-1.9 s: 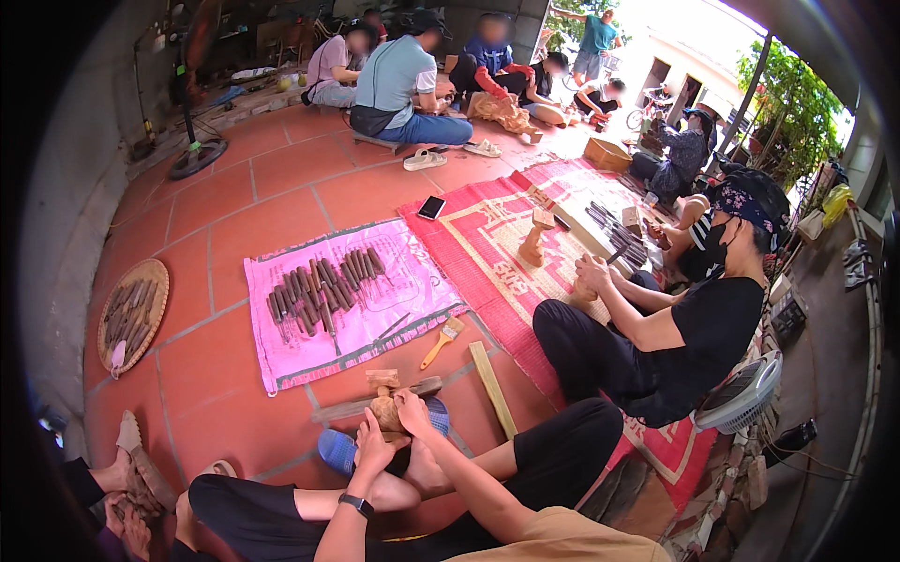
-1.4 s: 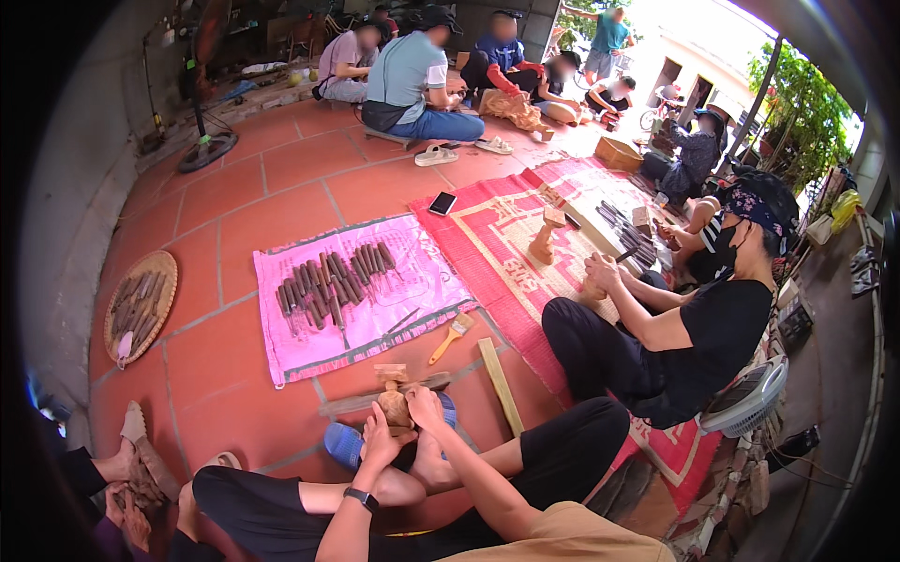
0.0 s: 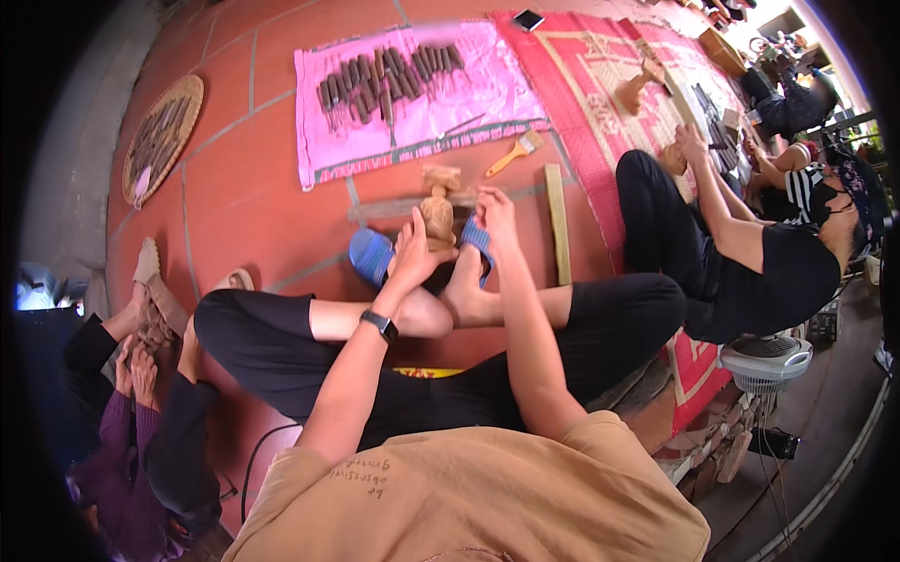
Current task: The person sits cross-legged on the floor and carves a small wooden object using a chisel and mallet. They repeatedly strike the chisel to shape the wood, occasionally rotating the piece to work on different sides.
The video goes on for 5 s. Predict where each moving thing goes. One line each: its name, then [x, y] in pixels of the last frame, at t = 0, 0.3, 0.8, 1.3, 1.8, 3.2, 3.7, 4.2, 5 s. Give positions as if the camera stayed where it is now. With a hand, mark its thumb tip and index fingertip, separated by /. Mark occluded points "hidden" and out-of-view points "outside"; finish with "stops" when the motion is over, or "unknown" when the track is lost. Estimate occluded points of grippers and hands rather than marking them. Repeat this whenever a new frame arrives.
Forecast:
right hand: [482, 195]/[477, 191] [479, 213]/[476, 211] [465, 227]/[465, 227] [457, 226]/[453, 229] [458, 226]/[452, 230] [444, 224]/[441, 224] [433, 214]/[433, 221] [443, 211]/[442, 227] [452, 226]/[446, 232]

